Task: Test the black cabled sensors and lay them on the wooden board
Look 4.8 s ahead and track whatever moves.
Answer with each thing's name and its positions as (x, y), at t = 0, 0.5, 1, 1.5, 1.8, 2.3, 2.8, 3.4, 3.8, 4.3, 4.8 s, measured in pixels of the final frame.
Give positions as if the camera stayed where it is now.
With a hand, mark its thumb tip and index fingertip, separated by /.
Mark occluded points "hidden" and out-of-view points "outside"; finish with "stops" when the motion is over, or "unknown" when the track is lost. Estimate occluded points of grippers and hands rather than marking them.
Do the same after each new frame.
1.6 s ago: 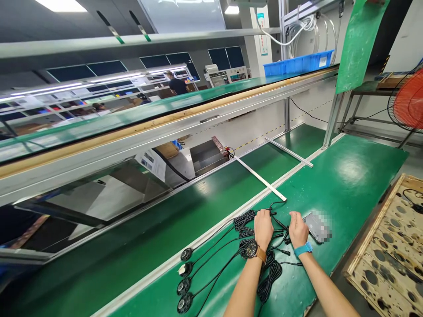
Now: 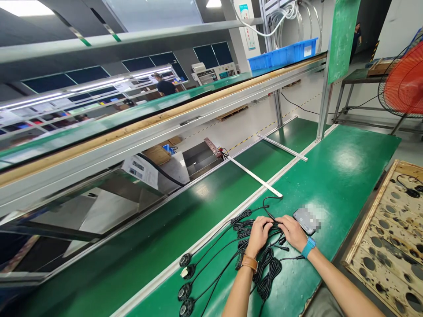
left hand: (271, 222)/(274, 225) (272, 222)/(275, 225) (272, 223)/(275, 227) (272, 224)/(275, 230) (264, 228)/(266, 224) (189, 272)/(175, 275) (189, 279)/(180, 273) (189, 282)/(178, 277) (188, 283)/(178, 277) stops
right hand: (280, 225)/(274, 221) (280, 226)/(274, 223) (279, 227)/(272, 224) (279, 230)/(271, 227) (281, 233)/(275, 224) (306, 242)/(306, 233) (306, 247)/(307, 235) unknown

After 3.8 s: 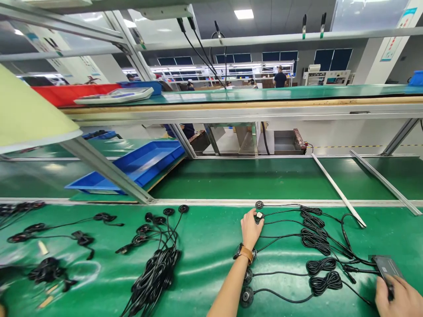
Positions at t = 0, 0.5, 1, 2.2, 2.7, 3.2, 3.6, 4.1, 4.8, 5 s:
left hand: (261, 219)/(257, 210) (259, 220)/(257, 210) (259, 221)/(256, 211) (262, 216)/(257, 211) (345, 238)/(341, 244) (339, 221)/(341, 222) (336, 218)/(337, 220) (348, 235)/(348, 239) (345, 241)/(350, 237) (301, 213)/(299, 205)
right hand: (375, 281)/(380, 272) (258, 214)/(255, 217) (259, 195)/(259, 199) (312, 216)/(309, 217) (354, 240)/(350, 248) (363, 240)/(358, 244) (363, 244)/(357, 245) (361, 247)/(355, 245) (356, 250)/(350, 244) (383, 272)/(383, 260)

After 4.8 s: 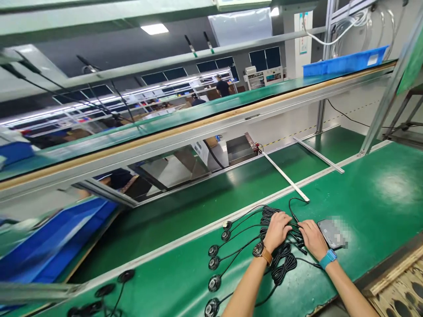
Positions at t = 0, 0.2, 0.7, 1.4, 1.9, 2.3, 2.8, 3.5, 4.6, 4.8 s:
bunch of black cabled sensors: (271, 231) (271, 231) (271, 231) (271, 231) (271, 231) (271, 231) (271, 231) (271, 231) (262, 232) (261, 233)
left hand: (290, 226)/(294, 221) (250, 220)/(248, 213) (227, 226)/(221, 221) (225, 229)/(219, 222) (225, 229)/(219, 222) (274, 225)/(276, 217) (287, 224)/(289, 228) (225, 230)/(222, 218) (236, 246)/(233, 229) (236, 250)/(233, 231)
right hand: (300, 229)/(296, 226) (318, 238)/(317, 228) (325, 249)/(329, 246) (323, 253)/(329, 247) (324, 249)/(329, 246) (301, 229)/(299, 228) (299, 223)/(299, 227) (225, 225)/(219, 226) (263, 250)/(261, 212) (264, 250)/(260, 212)

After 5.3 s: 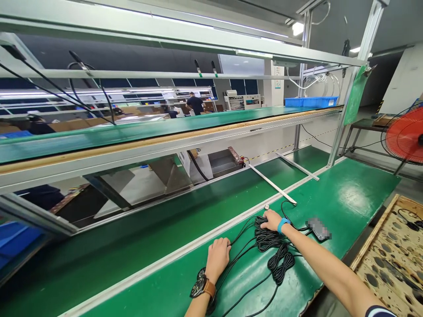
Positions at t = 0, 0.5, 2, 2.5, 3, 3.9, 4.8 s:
bunch of black cabled sensors: (266, 237) (264, 238) (271, 258) (368, 286) outside outside outside
left hand: (228, 246)/(230, 247) (234, 259)/(233, 247) unknown
right hand: (261, 228)/(263, 219) (275, 253)/(260, 219) (275, 272)/(272, 253) unknown

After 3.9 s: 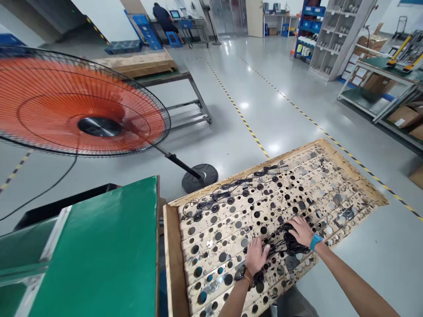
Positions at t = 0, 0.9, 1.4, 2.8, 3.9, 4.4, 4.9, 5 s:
black round sensor with cable: hidden (294, 174) (291, 177) (274, 168) (267, 170) (272, 168) stops
left hand: (268, 244)/(265, 241) (290, 174)/(290, 178) (281, 167)/(280, 168) (289, 178)/(286, 172) (263, 174)/(262, 170) (275, 180)/(275, 176) (273, 189)/(274, 185) (271, 203)/(273, 202)
right hand: (290, 229)/(287, 222) (304, 165)/(302, 164) (301, 170)/(298, 170) (280, 171)/(276, 173) (281, 168)/(278, 163) (284, 175)/(280, 172) (286, 182)/(283, 178) (286, 200)/(284, 204)

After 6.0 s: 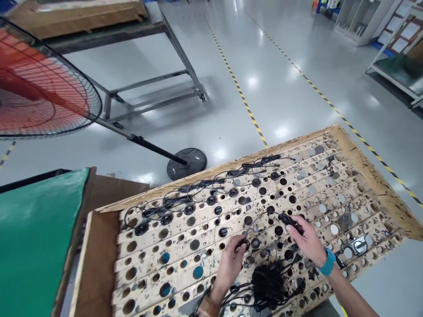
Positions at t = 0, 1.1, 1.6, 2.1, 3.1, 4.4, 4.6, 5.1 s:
black round sensor with cable: (282, 218) (289, 157) (289, 155) (288, 151) (286, 153) (287, 152) (287, 153) (291, 149)
left hand: (245, 244)/(246, 238) (280, 172)/(281, 177) (279, 172)/(280, 177) (279, 173)/(280, 177) (279, 172)/(280, 177) (284, 172)/(280, 167) (283, 173)/(279, 164) (291, 169)/(287, 161)
right hand: (288, 226)/(286, 221) (297, 158)/(291, 152) (298, 155)/(294, 151) (297, 151)/(292, 148) (295, 157)/(289, 151) (296, 157)/(290, 151) (296, 157)/(290, 151) (300, 152)/(294, 147)

